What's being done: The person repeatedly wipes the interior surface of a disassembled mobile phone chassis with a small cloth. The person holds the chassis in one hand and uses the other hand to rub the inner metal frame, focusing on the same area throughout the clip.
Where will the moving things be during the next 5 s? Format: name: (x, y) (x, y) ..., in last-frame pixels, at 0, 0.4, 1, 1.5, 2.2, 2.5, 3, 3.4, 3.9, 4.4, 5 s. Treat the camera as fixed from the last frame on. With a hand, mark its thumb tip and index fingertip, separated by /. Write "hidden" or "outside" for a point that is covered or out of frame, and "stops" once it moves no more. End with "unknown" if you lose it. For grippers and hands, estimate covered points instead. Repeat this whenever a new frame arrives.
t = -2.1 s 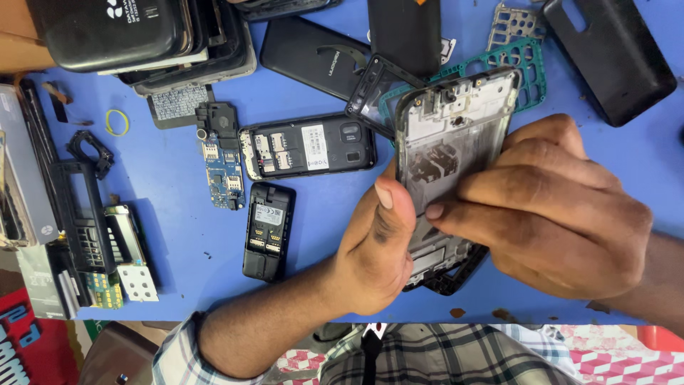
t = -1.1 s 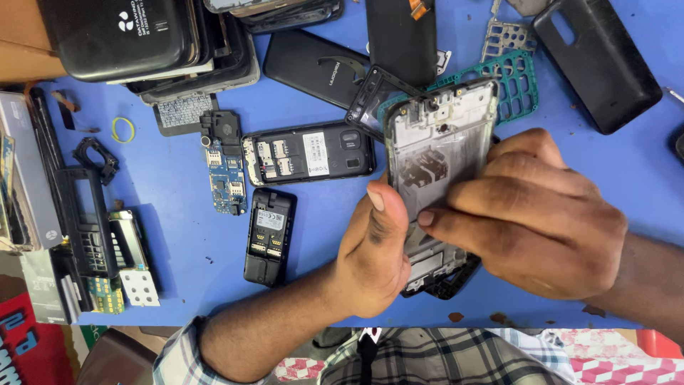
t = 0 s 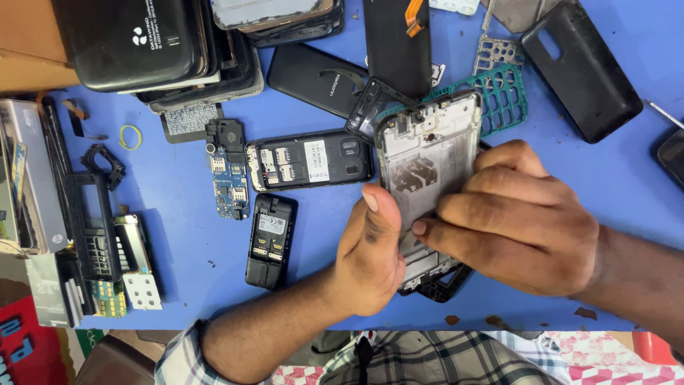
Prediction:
left hand: (378, 194)/(448, 168) (380, 198)/(438, 182) (381, 198)/(434, 190) (378, 202)/(437, 180) (392, 214)/(418, 173) (370, 208)/(426, 179) (367, 200)/(422, 178) (379, 206)/(419, 179) (367, 209)/(421, 173) (377, 215)/(409, 178) (364, 212)/(436, 175)
right hand: (433, 247)/(431, 228) (433, 243)/(431, 223) (425, 245)/(429, 225) (441, 231)/(431, 214) (427, 250)/(421, 232) (437, 256)/(425, 242) (435, 257)/(426, 241) (435, 257)/(429, 242) (438, 261)/(426, 242) (440, 257)/(429, 240) (435, 267)/(427, 250)

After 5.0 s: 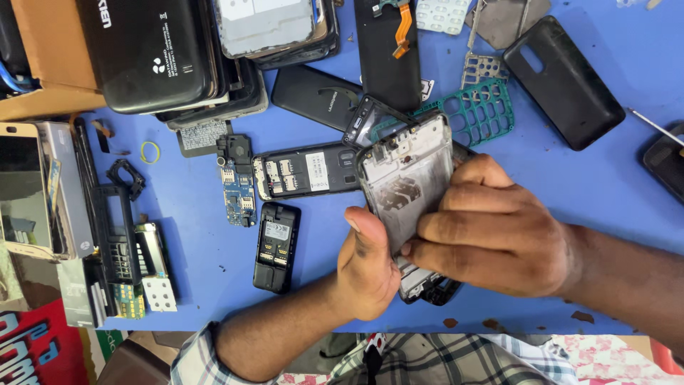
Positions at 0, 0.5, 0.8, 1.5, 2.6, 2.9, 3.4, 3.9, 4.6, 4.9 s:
left hand: (358, 217)/(428, 183) (360, 216)/(416, 185) (385, 232)/(414, 188) (389, 237)/(403, 190) (343, 219)/(433, 157) (343, 216)/(434, 149) (343, 216)/(435, 150) (347, 223)/(429, 148) (337, 223)/(427, 145) (328, 231)/(416, 143)
right hand: (421, 267)/(412, 250) (423, 252)/(410, 242) (430, 260)/(417, 249) (427, 257)/(420, 247) (433, 271)/(421, 251) (432, 266)/(420, 247) (423, 262)/(416, 246) (433, 265)/(423, 250) (424, 242)/(420, 234) (420, 251)/(413, 243)

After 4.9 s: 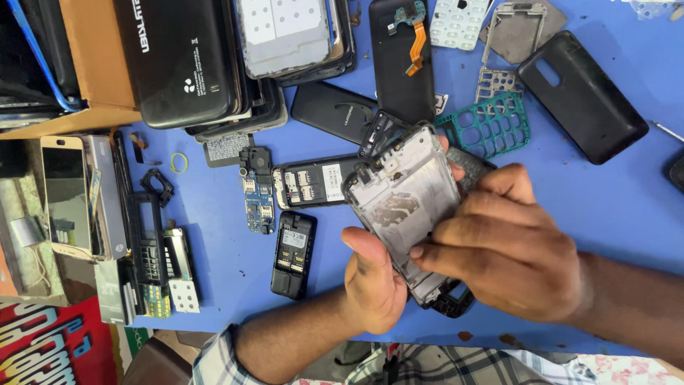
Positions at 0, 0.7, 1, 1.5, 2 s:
silver phone chassis with black rim: (411, 216) (409, 215) (411, 217) (411, 217) (411, 251)
left hand: (339, 238)/(427, 155) (337, 239)/(429, 153) (339, 238)/(435, 157) (339, 237)/(437, 160) (335, 322)/(444, 184)
right hand: (428, 260)/(420, 251) (440, 279)/(422, 260) (427, 277)/(416, 263) (432, 243)/(447, 234) (527, 137)/(522, 125)

